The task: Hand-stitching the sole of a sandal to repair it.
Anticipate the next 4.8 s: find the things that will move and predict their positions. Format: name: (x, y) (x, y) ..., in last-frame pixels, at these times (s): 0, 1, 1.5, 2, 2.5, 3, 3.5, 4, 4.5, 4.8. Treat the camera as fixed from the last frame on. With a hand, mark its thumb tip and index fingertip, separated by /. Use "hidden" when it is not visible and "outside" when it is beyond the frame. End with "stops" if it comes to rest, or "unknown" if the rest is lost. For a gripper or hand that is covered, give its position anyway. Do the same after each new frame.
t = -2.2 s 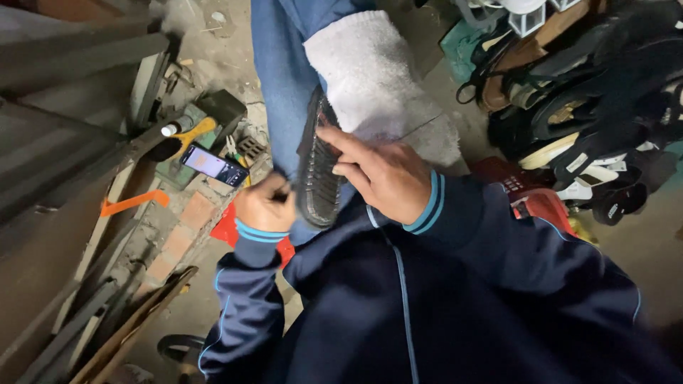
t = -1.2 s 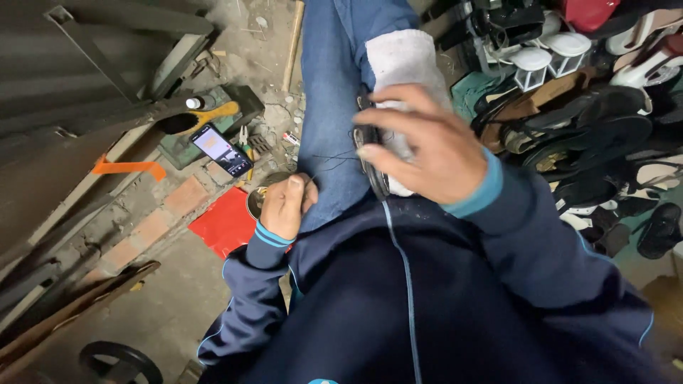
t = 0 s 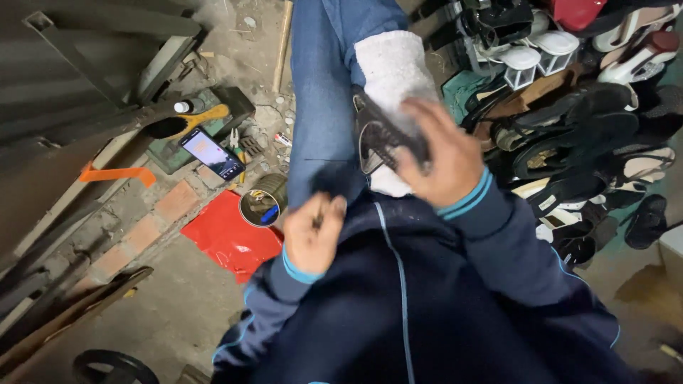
dark brown slide sandal: (386, 133) (375, 143) (375, 143) (375, 143) (375, 143) (375, 143) (384, 133) (386, 131) (394, 132) (398, 131)
stitching awl with dark handle: (318, 219) (318, 165) (315, 180) (337, 163) (315, 186) (306, 178) (352, 171) (360, 169) (378, 177) (381, 178)
thin black thread: (326, 161) (420, 136) (388, 145) (366, 152) (345, 158) hidden hidden hidden hidden hidden
left hand: (339, 199)/(329, 230) (348, 160)/(337, 165) (323, 164)/(340, 163) (347, 141)/(353, 142) (333, 187)/(336, 192) (333, 164)/(322, 134) (373, 162)/(369, 144) (379, 161)/(385, 159) (398, 156)/(403, 150) (403, 156)/(404, 152)
right hand: (396, 154)/(398, 106) (528, 131)/(531, 134) (394, 148)/(396, 147) (375, 189)/(412, 115) (414, 175)/(426, 170) (410, 191)/(400, 137) (409, 188)/(410, 139) (423, 177)/(419, 148) (437, 178)/(449, 178) (440, 176)/(456, 188)

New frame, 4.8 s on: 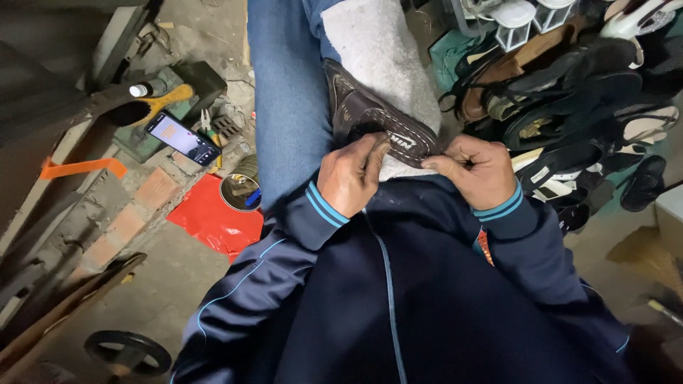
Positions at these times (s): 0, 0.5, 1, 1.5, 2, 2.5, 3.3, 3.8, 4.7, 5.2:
dark brown slide sandal: (378, 117) (389, 122) (412, 129) (422, 115) (424, 112) (414, 115) (373, 153) (366, 168) (348, 190) (337, 203)
stitching awl with dark handle: (364, 167) (370, 158) (242, 207) (396, 166) (406, 160) (389, 167) hidden hidden hidden hidden
thin black thread: hidden hidden hidden hidden hidden hidden hidden hidden (423, 144) (455, 105)
left hand: (385, 143)/(387, 137) (392, 147)/(391, 143) (262, 195)/(258, 185) (399, 170)/(413, 150) (408, 162)/(425, 142) (376, 174)/(399, 154) (355, 192)/(359, 197) (358, 198)/(370, 181) (388, 176)/(401, 168) (365, 115)/(379, 114)
right hand: (427, 160)/(444, 171) (417, 135)/(419, 138) (470, 130)/(461, 176) (452, 134)/(444, 156) (438, 145)/(439, 132) (409, 162)/(424, 149) (387, 189)/(396, 163) (382, 192)/(391, 172) (473, 131)/(447, 116) (550, 113)/(522, 103)

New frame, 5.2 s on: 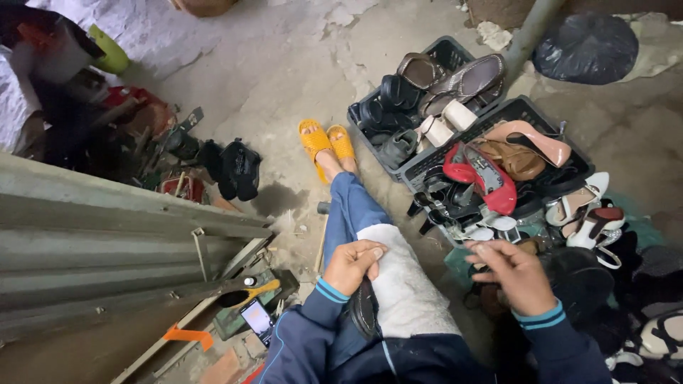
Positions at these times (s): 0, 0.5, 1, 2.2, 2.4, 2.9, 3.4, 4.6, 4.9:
dark brown slide sandal: (363, 311) (363, 311) (363, 311) (372, 286) (371, 285) (373, 291) (380, 313) stops
stitching awl with dark handle: hidden hidden hidden hidden hidden (349, 317) (320, 340) (335, 327) (325, 322)
thin black thread: (427, 247) (398, 266) (403, 273) (406, 274) (407, 272) (423, 287) (352, 314) (344, 309) (343, 299)
left hand: (377, 252)/(386, 253) (380, 254)/(388, 257) (377, 269)/(381, 259) (367, 297)/(364, 308) (365, 294)/(364, 306) (364, 321)/(345, 324) (337, 329)/(332, 350) (323, 309)/(349, 328) (347, 316)/(341, 305)
right hand: (483, 250)/(470, 247) (420, 289)/(409, 281) (447, 263)/(434, 260) (389, 294)/(380, 283) (395, 292)/(384, 280) (388, 301)/(376, 293) (415, 300)/(394, 300) (351, 295)/(347, 294) (351, 287)/(352, 288)

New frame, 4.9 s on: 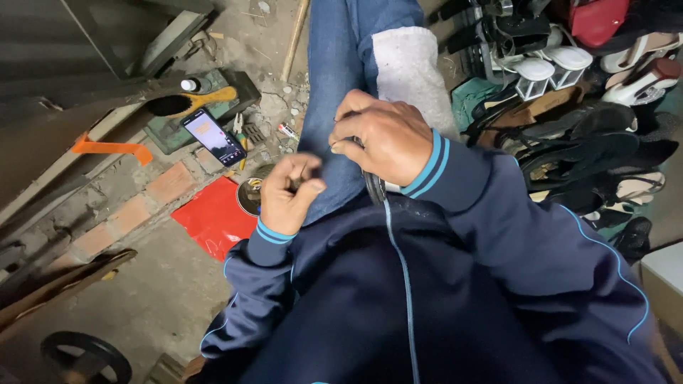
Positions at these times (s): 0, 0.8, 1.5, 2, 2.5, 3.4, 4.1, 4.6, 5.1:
dark brown slide sandal: (372, 183) (413, 135) (390, 143) (390, 143) (377, 139) (411, 130) (412, 126) (410, 129) (390, 136)
stitching awl with dark handle: (296, 183) (304, 245) (301, 181) (323, 166) (334, 186) (382, 157) (378, 155) (340, 177) (320, 186)
thin black thread: (323, 158) (382, 151) (429, 146) (414, 153) hidden hidden hidden hidden (444, 147)
left hand: (326, 180)/(317, 162) (332, 217)/(318, 254) (330, 174)/(322, 184) (355, 157)/(344, 172) (362, 175)/(357, 194) (389, 142)/(380, 149) (388, 140)/(392, 133) (365, 177)/(365, 175) (340, 195)/(343, 200)
right hand: (339, 145)/(339, 145) (447, 145)/(459, 106) (596, 137)/(593, 160) (415, 163)/(427, 130) (360, 214)/(381, 142) (440, 147)/(437, 156) (442, 144)/(435, 154) (437, 148)/(432, 159) (549, 140)/(536, 171)

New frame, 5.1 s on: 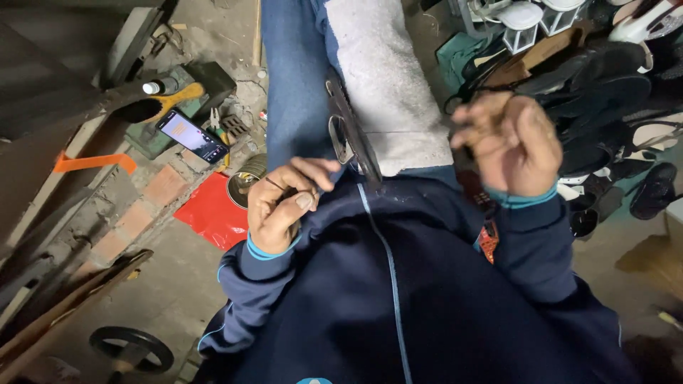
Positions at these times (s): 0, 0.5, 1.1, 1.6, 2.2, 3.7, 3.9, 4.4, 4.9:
dark brown slide sandal: (351, 128) (358, 126) (380, 117) (425, 108) (410, 115) (379, 148) (381, 146) (387, 150) (375, 187)
stitching awl with dark handle: (284, 193) (330, 171) (376, 166) (330, 157) (385, 171) (340, 203) (342, 197) hidden hidden
thin black thread: (411, 132) hidden hidden hidden hidden hidden hidden hidden (445, 144)
left hand: (307, 200)/(310, 204) (357, 160)/(356, 152) (388, 154)/(394, 143) (343, 161)/(344, 128) (402, 162)/(414, 137) (351, 179)/(381, 164) (356, 177)/(381, 165) (348, 178)/(349, 170) (353, 158)/(358, 129)
right hand: (530, 108)/(519, 144) (378, 175)/(387, 119) (425, 160)/(443, 170) (481, 106)/(469, 138) (445, 131)/(439, 117) (381, 181)/(390, 167) (384, 180)/(391, 162) (359, 196)/(379, 159) (524, 150)/(478, 107)

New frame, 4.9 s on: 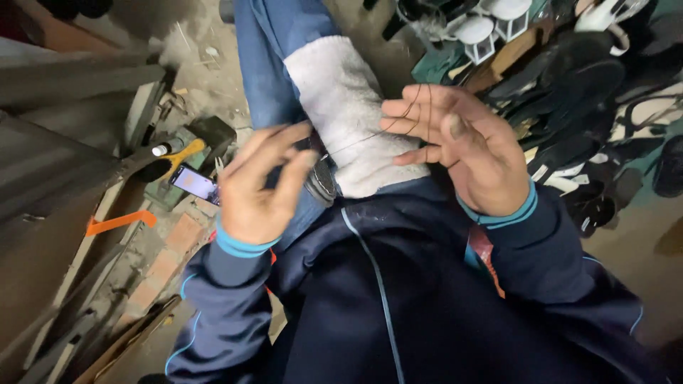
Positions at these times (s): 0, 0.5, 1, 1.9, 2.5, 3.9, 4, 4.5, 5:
dark brown slide sandal: (319, 174) (319, 174) (319, 174) (303, 154) (322, 152) (322, 151) (320, 147) (320, 147) (330, 133)
stitching awl with dark handle: hidden hidden hidden hidden hidden (253, 226) (254, 230) (278, 200) (293, 185)
thin black thread: (384, 130) (381, 109) (350, 122) (358, 121) (357, 123) (406, 128) (297, 183) hidden hidden
left hand: (309, 159)/(306, 132) (330, 112)/(337, 117) (327, 129)/(333, 126) (273, 164)/(273, 165) (310, 170)/(321, 175) (276, 222)/(258, 236) (276, 225)/(259, 237) (266, 191)/(294, 211) (317, 174)/(315, 176)
right hand: (449, 120)/(411, 92) (450, 109)/(438, 108) (367, 147)/(356, 102) (425, 91)/(413, 100) (387, 120)/(384, 117) (347, 166)/(335, 139) (361, 159)/(344, 148) (414, 170)/(399, 175) (341, 152)/(343, 117)

